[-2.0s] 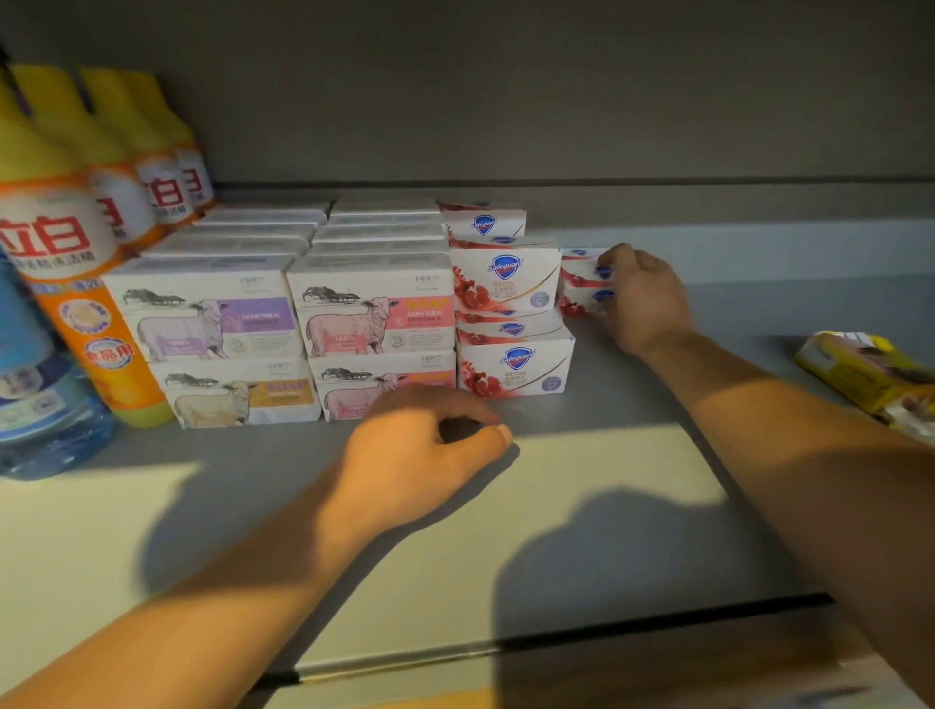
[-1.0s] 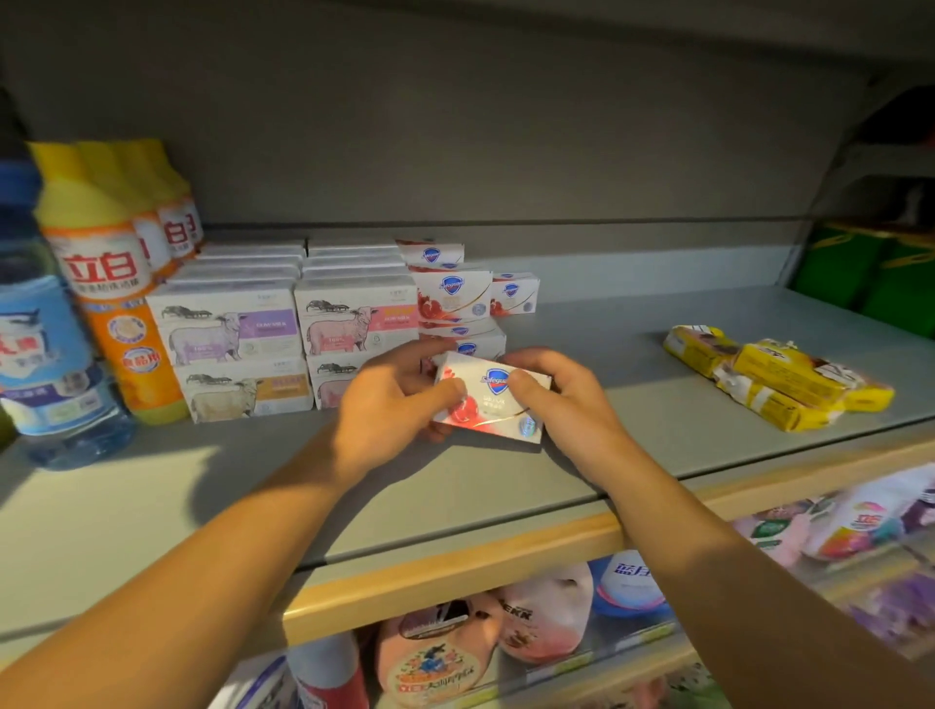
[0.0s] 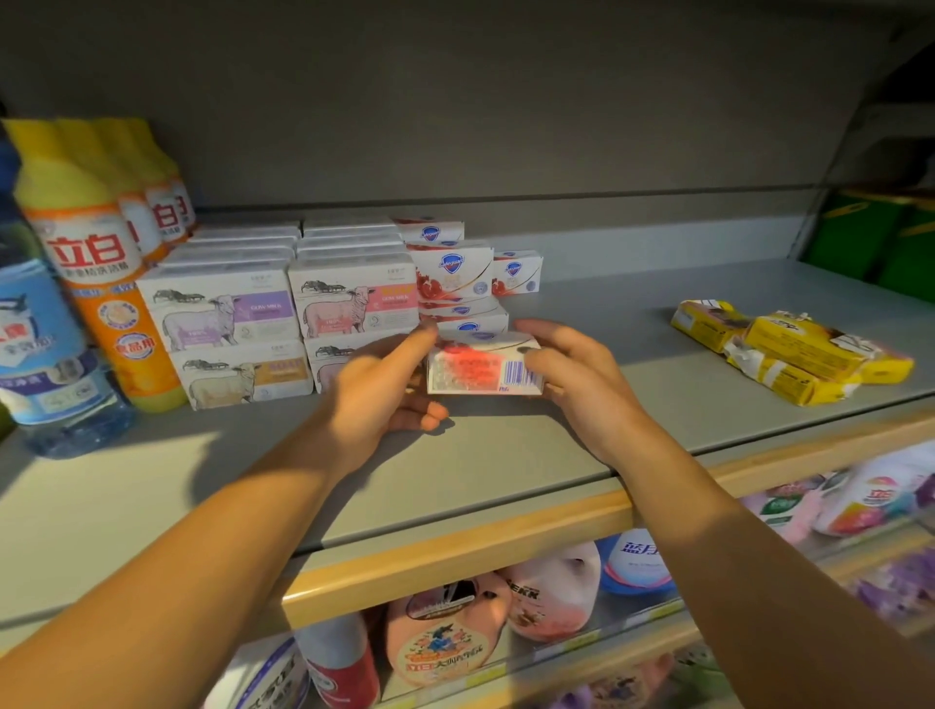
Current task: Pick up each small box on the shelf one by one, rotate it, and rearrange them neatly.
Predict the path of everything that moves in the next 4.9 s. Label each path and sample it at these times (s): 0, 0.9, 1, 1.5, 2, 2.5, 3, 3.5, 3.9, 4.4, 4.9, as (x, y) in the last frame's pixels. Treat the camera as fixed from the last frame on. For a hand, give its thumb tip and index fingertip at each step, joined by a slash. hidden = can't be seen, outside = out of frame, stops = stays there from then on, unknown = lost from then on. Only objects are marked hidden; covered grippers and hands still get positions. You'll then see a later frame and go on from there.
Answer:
white pomegranate soap box: (484, 364) (502, 357) (504, 356) (487, 266) (455, 269) stops
white pomegranate soap box: (516, 273) (516, 273) (516, 273) (519, 271) (522, 269) (524, 267) (518, 275) (563, 308) (500, 375) (464, 362) (489, 355)
left hand: (431, 322)/(451, 359) (453, 358)/(452, 317) (454, 356)/(454, 317) (496, 430)/(486, 391) (498, 425)/(487, 387) (441, 373)/(453, 370) (434, 367)/(448, 362) (441, 367)/(453, 354) (465, 360)/(472, 331) (441, 342)/(443, 350) (454, 356)/(459, 335)
right hand: (524, 352)/(508, 330) (506, 367)/(516, 316) (508, 368)/(515, 320) (506, 278)/(507, 237) (475, 269)/(470, 242) (533, 276)/(539, 251) (514, 283)/(516, 258) (578, 296)/(577, 277) (516, 349)/(521, 341) (485, 401)/(498, 319) (549, 323)/(506, 364)

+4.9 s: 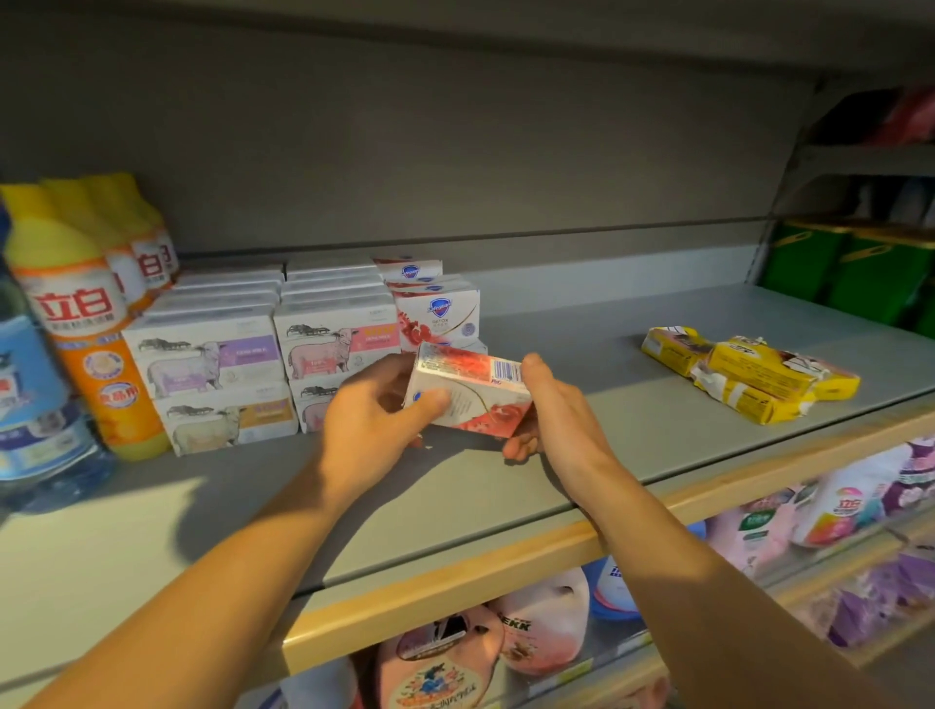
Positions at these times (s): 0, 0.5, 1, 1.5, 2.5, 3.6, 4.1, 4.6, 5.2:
white pomegranate soap box: (469, 390) (455, 386) (468, 367) (471, 389) (465, 326) (443, 325) stops
left hand: (436, 392)/(440, 372) (419, 372)/(425, 399) (433, 395)/(437, 355) (427, 384)/(424, 327) (405, 468)/(392, 437) (398, 468)/(391, 432) (400, 468)/(389, 434) (415, 463)/(409, 444) (678, 400)/(670, 386)
right hand: (524, 358)/(486, 397) (499, 376)/(490, 420) (515, 371)/(499, 347) (494, 406)/(513, 344) (487, 337)/(488, 296) (449, 340)/(460, 289) (462, 353)/(499, 292) (561, 448)/(562, 427) (760, 372)/(805, 340)

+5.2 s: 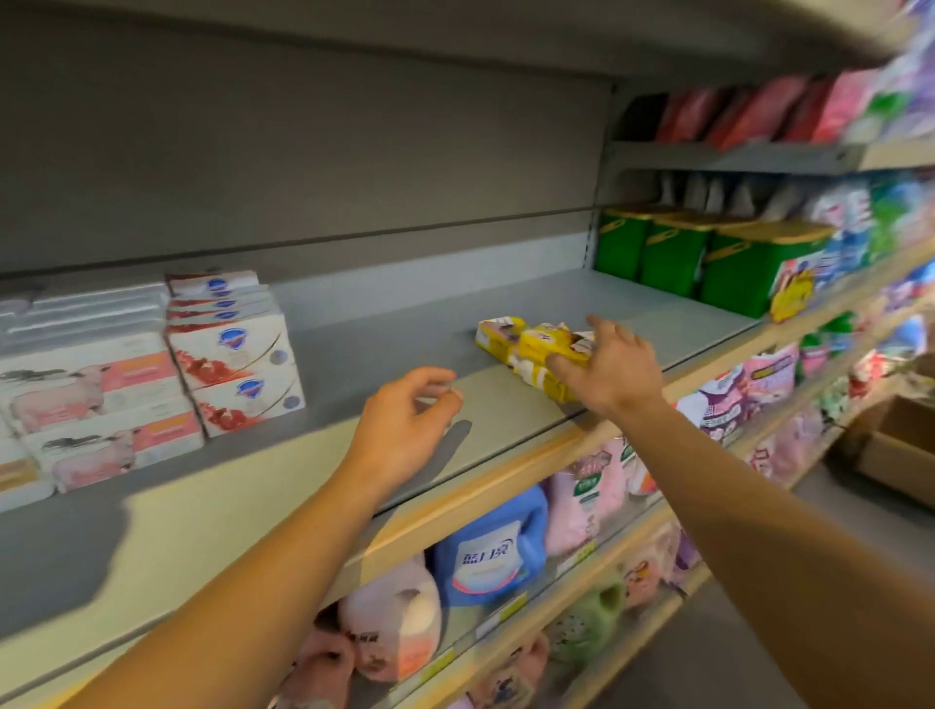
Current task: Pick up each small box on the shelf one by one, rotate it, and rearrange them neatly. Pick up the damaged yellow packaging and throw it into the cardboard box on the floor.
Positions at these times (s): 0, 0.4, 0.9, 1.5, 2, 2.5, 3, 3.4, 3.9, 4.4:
torn yellow package: (555, 348) (492, 350) (445, 391) (450, 401) (417, 475) outside outside outside (723, 553) (886, 439)
torn yellow package: (602, 351) (602, 351) (597, 344) (601, 331) (591, 449) outside outside outside outside outside
left hand: (463, 395)/(463, 382) (435, 361)/(455, 374) (430, 378)/(421, 363) (434, 386)/(430, 370) (394, 477)/(390, 455) outside outside (404, 708)/outside (720, 480)/(731, 481) (893, 390)/(901, 390)
right hand: (553, 356)/(592, 322) (481, 381)/(504, 326) (595, 335)/(621, 326) (599, 340)/(628, 309) (578, 476)/(571, 437) outside outside outside outside outside

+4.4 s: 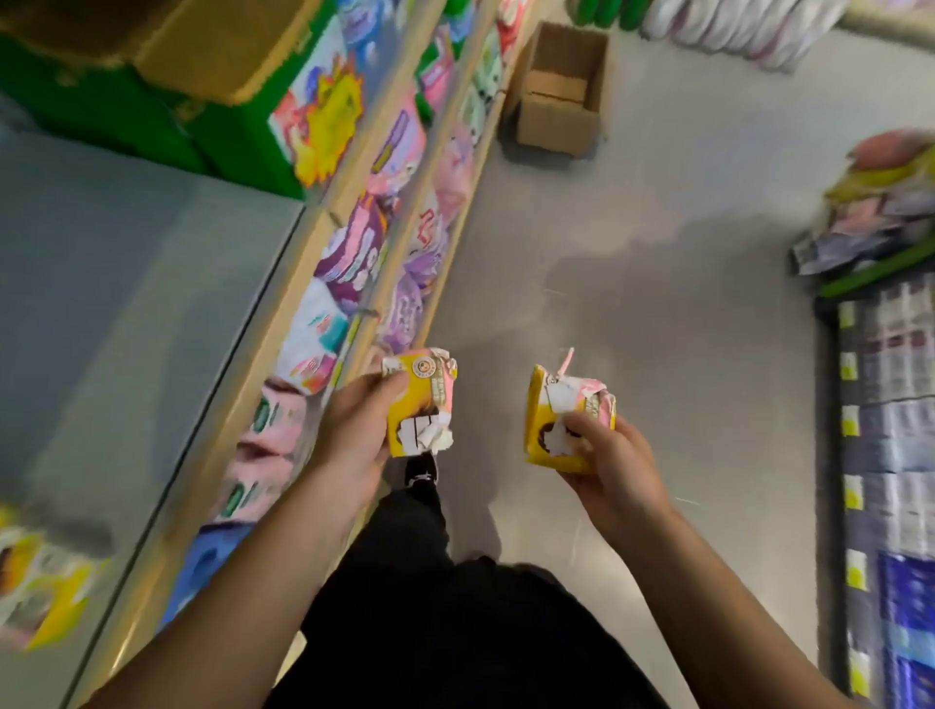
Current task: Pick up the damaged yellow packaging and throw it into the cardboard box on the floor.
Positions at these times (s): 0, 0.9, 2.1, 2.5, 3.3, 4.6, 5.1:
torn yellow package: (419, 403) (663, 57) outside outside (563, 120) stops
torn yellow package: (568, 420) (766, 107) outside outside (565, 113) stops
left hand: (403, 376)/(409, 375) (644, 53)/(642, 62) outside outside (558, 122)/(551, 132) outside outside
right hand: (560, 423)/(558, 405) (763, 104)/(758, 106) outside outside (566, 110)/(563, 109) outside outside

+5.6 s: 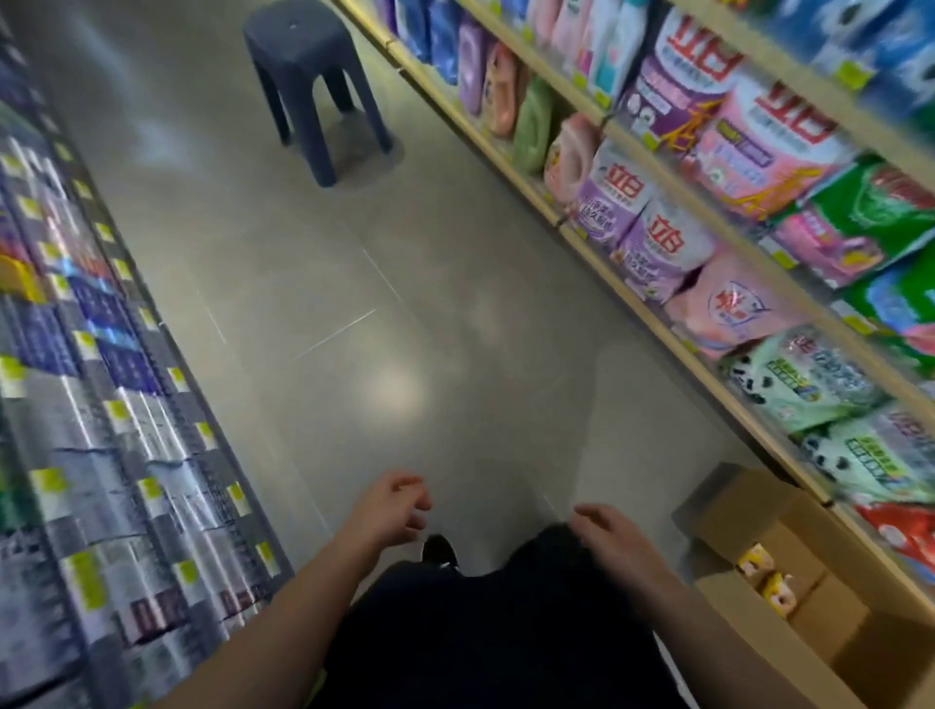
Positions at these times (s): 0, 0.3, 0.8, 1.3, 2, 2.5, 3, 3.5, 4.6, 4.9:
crumpled yellow package: hidden hidden hidden outside outside outside outside outside outside (430, 44)
left hand: (418, 492)/(425, 486) (385, 394)/(389, 398) (339, 191)/(344, 196) (351, 28)/(358, 40) outside outside outside outside outside outside
right hand: (568, 519)/(566, 514) (507, 381)/(510, 378) (423, 150)/(426, 155) (419, 60)/(427, 74) outside outside outside outside outside (425, 5)/(431, 17)

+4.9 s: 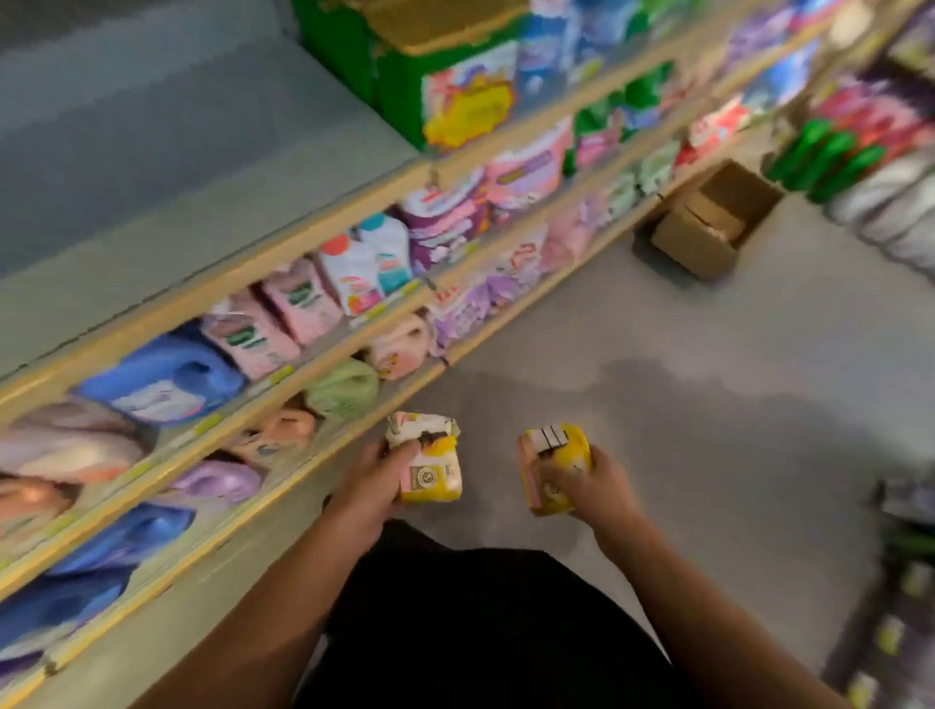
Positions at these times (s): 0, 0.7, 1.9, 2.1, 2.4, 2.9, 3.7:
torn yellow and white package: (425, 458) (749, 352) outside outside outside (907, 125) (708, 244)
crumpled yellow package: (555, 468) (852, 495) outside outside outside (934, 114) (717, 234)
left hand: (414, 444)/(415, 437) (752, 336)/(751, 338) outside outside outside (905, 119)/(904, 120) (711, 239)/(697, 242)
right hand: (539, 470)/(548, 462) (862, 475)/(871, 482) outside outside outside outside (721, 225)/(718, 224)

